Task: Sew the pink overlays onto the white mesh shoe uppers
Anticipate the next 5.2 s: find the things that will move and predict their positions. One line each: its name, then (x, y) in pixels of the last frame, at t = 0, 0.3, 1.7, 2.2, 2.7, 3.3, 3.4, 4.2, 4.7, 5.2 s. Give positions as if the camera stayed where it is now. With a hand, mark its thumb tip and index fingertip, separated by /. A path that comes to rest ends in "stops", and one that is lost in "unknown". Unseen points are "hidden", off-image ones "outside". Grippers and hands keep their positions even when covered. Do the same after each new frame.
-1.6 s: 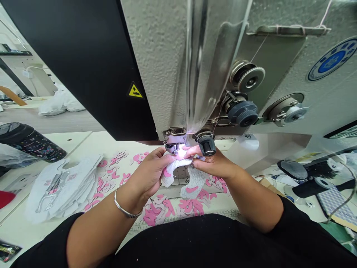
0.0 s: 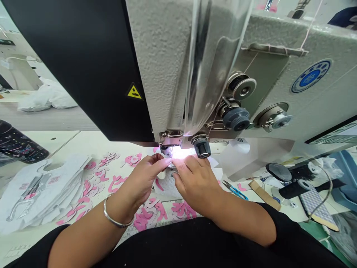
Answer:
white mesh shoe upper: (169, 177) (168, 181) (167, 182) (166, 180) (167, 171) (171, 166) (173, 164) (176, 163) (176, 163) (172, 166)
pink V-shaped overlay: hidden hidden hidden hidden hidden hidden (122, 180) (158, 201) (167, 200) (168, 165)
left hand: (171, 158)/(169, 164) (171, 159)/(172, 161) (169, 151)/(167, 158) (159, 167)/(156, 172) (165, 164)/(161, 166) (125, 179)/(123, 179) (125, 181)/(124, 180) (151, 201)/(148, 201) (167, 202)/(163, 195) (167, 159)/(165, 162)
right hand: (177, 174)/(173, 161) (176, 173)/(171, 161) (178, 166)/(174, 157) (178, 165)/(174, 156) (185, 173)/(178, 166) (192, 176)/(184, 173) (193, 178)/(183, 177) (164, 212)/(165, 205) (173, 203)/(178, 209) (180, 171)/(177, 163)

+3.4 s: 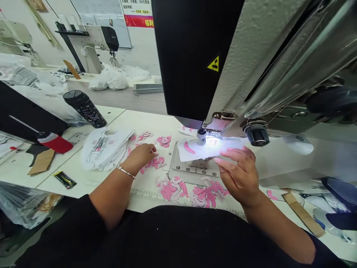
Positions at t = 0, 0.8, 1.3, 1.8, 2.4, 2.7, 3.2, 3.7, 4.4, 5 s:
white mesh shoe upper: (208, 148) (211, 148) (211, 148) (205, 150) (202, 155) (202, 155) (201, 155) (201, 155) (205, 154) (205, 155)
pink V-shaped overlay: (155, 154) (192, 175) (202, 177) (202, 149) (203, 151) (204, 150) (204, 150) (204, 150) (207, 146) (207, 146)
left hand: (156, 155)/(155, 154) (187, 174)/(183, 173) (202, 178)/(197, 172) (202, 142)/(199, 145) (205, 145)/(197, 147) (206, 145)/(197, 147) (205, 145)/(197, 148) (205, 144)/(201, 141) (207, 143)/(204, 138) (208, 144)/(203, 138)
right hand: (223, 166)/(216, 162) (197, 186)/(197, 181) (207, 181)/(210, 188) (212, 156)/(210, 148) (214, 159)/(209, 154) (214, 159)/(207, 152) (215, 159)/(207, 152) (215, 159)/(207, 153) (219, 151)/(211, 151) (220, 151)/(212, 152)

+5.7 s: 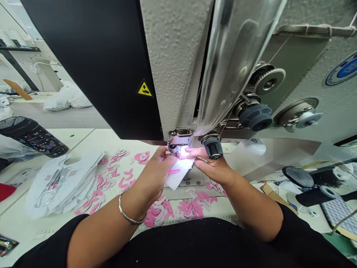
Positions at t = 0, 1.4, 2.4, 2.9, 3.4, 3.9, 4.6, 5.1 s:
white mesh shoe upper: (180, 168) (182, 155) (169, 160) (177, 169) (176, 182) (179, 182) (176, 181) (181, 174)
pink V-shaped overlay: (181, 156) hidden (174, 154) (166, 164) (178, 189) (179, 190) (177, 189) (176, 190)
small pink overlay: hidden hidden hidden hidden hidden hidden (104, 185) (161, 188)
left hand: (180, 157)/(178, 151) (172, 150)/(168, 152) (167, 169)/(164, 173) (153, 171)/(155, 169) (165, 211)/(165, 207) (89, 195)/(88, 197) (107, 187)/(105, 191) (155, 193)/(157, 191)
right hand: (194, 160)/(188, 163) (180, 180)/(178, 158) (188, 169)/(183, 166) (191, 164)/(186, 151) (192, 167)/(181, 159) (191, 167)/(182, 162) (191, 165)/(181, 161) (183, 193)/(185, 194)

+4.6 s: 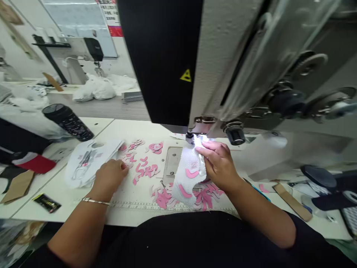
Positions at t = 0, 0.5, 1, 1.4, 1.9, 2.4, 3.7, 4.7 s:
white mesh shoe upper: (191, 167) (198, 159) (198, 159) (192, 166) (192, 167) (192, 168) (187, 168) (188, 165)
pink V-shaped overlay: (191, 175) (194, 173) (193, 173) (192, 173) (192, 173) (191, 175) (185, 171) (186, 168)
small pink overlay: (124, 167) (178, 172) (195, 173) (190, 148) (195, 151) (196, 152) (195, 150) (197, 148)
left hand: (127, 169)/(124, 172) (173, 175)/(174, 174) (196, 175)/(195, 171) (192, 146)/(185, 148) (196, 148)/(188, 149) (196, 150)/(189, 151) (198, 148)/(193, 147) (199, 148)/(197, 146)
right hand: (205, 155)/(196, 150) (200, 175)/(202, 177) (201, 171)/(203, 174) (207, 159)/(201, 155) (205, 159)/(200, 156) (205, 161)/(197, 154) (203, 160)/(198, 153) (203, 157)/(197, 151)

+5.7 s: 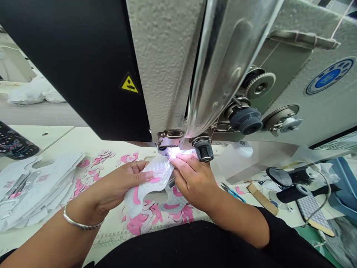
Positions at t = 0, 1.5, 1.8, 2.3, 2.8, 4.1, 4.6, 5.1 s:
white mesh shoe upper: (159, 179) (163, 177) (162, 176) (162, 174) (162, 176) (169, 182) stops
pink V-shaped overlay: (155, 179) (151, 183) (147, 175) hidden hidden (165, 188) stops
small pink overlay: (172, 158) hidden hidden (166, 165) (167, 165) hidden hidden hidden
left hand: (155, 176)/(161, 171) (130, 158)/(129, 159) (136, 154)/(140, 157) (150, 161)/(152, 157) unknown
right hand: (175, 172)/(170, 161) (174, 170)/(171, 162) (172, 172)/(171, 160) (175, 171)/(175, 163) (176, 169)/(174, 162) (207, 169)/(205, 168) (203, 176)/(205, 176) (211, 170)/(207, 170)

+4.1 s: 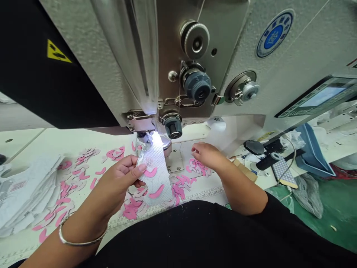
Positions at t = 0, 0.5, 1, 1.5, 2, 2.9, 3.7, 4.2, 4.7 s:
white mesh shoe upper: (155, 167) (155, 167) (154, 167) (152, 167) (153, 167) (151, 169) (147, 168) (142, 162) (143, 161)
pink V-shaped overlay: (151, 173) (152, 174) (152, 174) (149, 175) (153, 177) (147, 178) (142, 176) (134, 164) (133, 164)
small pink overlay piece: hidden hidden (196, 152) (169, 151) (152, 154) (151, 153) (152, 151) (151, 146) (153, 145)
left hand: (147, 166)/(144, 170) (147, 167)/(147, 170) (147, 166)/(148, 168) (148, 156)/(145, 157) (151, 159)/(149, 160) (151, 152)/(143, 159) (151, 151)/(145, 155) (152, 145)/(151, 146) (151, 148)/(150, 148)
right hand: (193, 153)/(192, 152) (191, 160)/(193, 160) (198, 153)/(195, 153) (171, 151)/(172, 154) (156, 151)/(160, 155) (164, 158)/(156, 148) stops

